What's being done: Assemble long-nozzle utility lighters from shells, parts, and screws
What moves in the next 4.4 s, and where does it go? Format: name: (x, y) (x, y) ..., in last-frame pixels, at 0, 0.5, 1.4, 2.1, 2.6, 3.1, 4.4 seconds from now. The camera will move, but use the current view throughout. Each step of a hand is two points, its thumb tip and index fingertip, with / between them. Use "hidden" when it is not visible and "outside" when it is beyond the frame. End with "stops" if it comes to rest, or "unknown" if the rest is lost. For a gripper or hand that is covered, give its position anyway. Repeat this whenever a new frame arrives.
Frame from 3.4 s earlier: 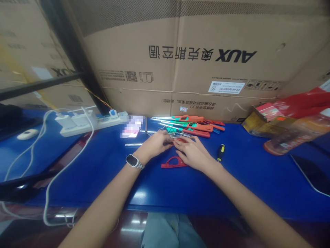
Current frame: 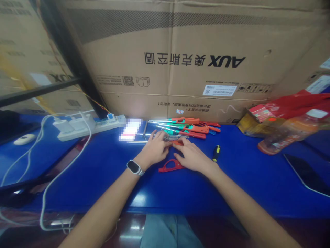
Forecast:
green plastic trigger: (170, 132) (170, 132) hidden (178, 152) (173, 146) (171, 144) (166, 143)
left hand: (167, 147)/(172, 145) (157, 138)/(159, 135) (157, 133)/(159, 133) (170, 140)/(174, 137) (171, 147)/(175, 142) (173, 148)/(173, 142) (165, 146)/(167, 143)
right hand: (175, 154)/(172, 146) (176, 151)/(172, 144) (164, 133)/(165, 127) (172, 135)/(174, 138) (171, 150)/(173, 150) (171, 142)/(173, 149) (174, 144)/(171, 144)

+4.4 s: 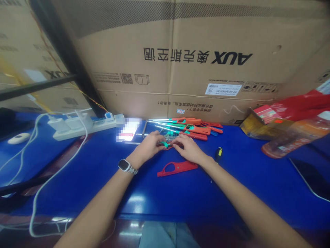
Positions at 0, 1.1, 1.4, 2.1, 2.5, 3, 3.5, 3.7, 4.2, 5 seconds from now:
green plastic trigger: (166, 145) (166, 146) (168, 144) (169, 146) (173, 149) (176, 146) (168, 144) stops
left hand: (165, 147)/(166, 144) (166, 149)/(167, 146) (166, 149)/(167, 146) (161, 144)/(161, 146) (160, 143)/(162, 143) (160, 143)/(161, 146) stops
right hand: (173, 145)/(171, 145) (169, 146)/(168, 145) (167, 146)/(169, 145) (169, 147)/(169, 146) (172, 144)/(172, 146) (173, 149)/(176, 150) (167, 142)/(168, 142) (165, 143)/(164, 144) (168, 143)/(165, 145) (166, 145)/(165, 146)

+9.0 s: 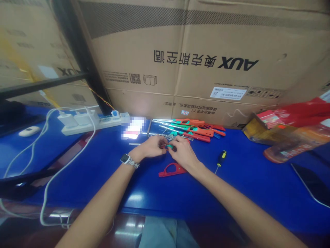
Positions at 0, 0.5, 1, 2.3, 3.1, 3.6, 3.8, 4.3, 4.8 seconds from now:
open red lighter shell with internal parts: (172, 145) (172, 145) (172, 145) (172, 145) (172, 145) (174, 146) (175, 146) (179, 146) (178, 145)
green plastic trigger: (170, 147) (171, 145) (171, 145) (172, 142) (171, 142) (173, 143) (174, 143) (176, 143) (175, 141)
metal nozzle tube: (138, 144) (135, 148) (135, 148) (136, 149) (135, 149) (145, 142) (149, 139) (160, 132) (155, 135)
left hand: (164, 151)/(167, 146) (167, 150)/(166, 146) (168, 150)/(166, 147) (168, 148)/(167, 147) (168, 147)/(167, 147) (168, 144)/(169, 144) (168, 140)/(169, 139) (169, 132)/(164, 134) (176, 133)/(174, 141)
right hand: (169, 147)/(167, 146) (171, 146)/(170, 144) (171, 146)/(168, 143) (174, 144)/(172, 142) (173, 143)/(169, 140) (173, 143)/(168, 139) (174, 143)/(170, 141) (175, 140)/(176, 137) (177, 141)/(177, 141)

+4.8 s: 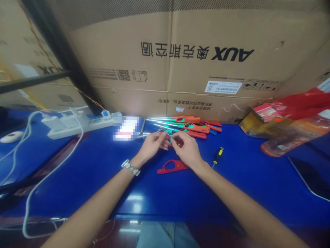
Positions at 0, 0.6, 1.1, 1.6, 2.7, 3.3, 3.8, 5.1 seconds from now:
open red lighter shell with internal parts: (171, 143) (171, 143) (171, 143) (171, 143) (177, 147) stops
green plastic trigger: (170, 140) (172, 140) (171, 137) (171, 140) (173, 147) stops
left hand: (169, 132)/(169, 140) (171, 134)/(171, 139) (172, 133)/(171, 138) (172, 134)/(173, 139) (172, 143)/(165, 150) (161, 149)/(165, 143) (167, 147)/(168, 147) (172, 155)/(165, 154)
right hand: (172, 139)/(171, 140) (174, 139)/(174, 141) (172, 138)/(173, 139) (175, 139)/(175, 141) (174, 148)/(175, 150) (174, 149)/(171, 144) stops

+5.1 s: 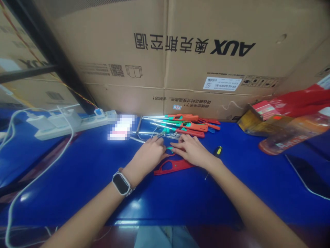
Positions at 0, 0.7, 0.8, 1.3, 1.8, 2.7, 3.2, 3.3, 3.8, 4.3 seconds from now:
metal nozzle tube: (140, 141) (137, 139) (136, 139) (136, 139) (137, 139) (148, 143) (130, 147) (130, 147) stops
left hand: (169, 155)/(162, 154) (160, 147)/(162, 151) (160, 148)/(162, 150) (155, 149)/(157, 149) (149, 146)/(156, 145) (156, 144)/(161, 140) (162, 145)/(158, 142) (163, 144)/(159, 142) (160, 147)/(159, 143) (159, 149)/(161, 144)

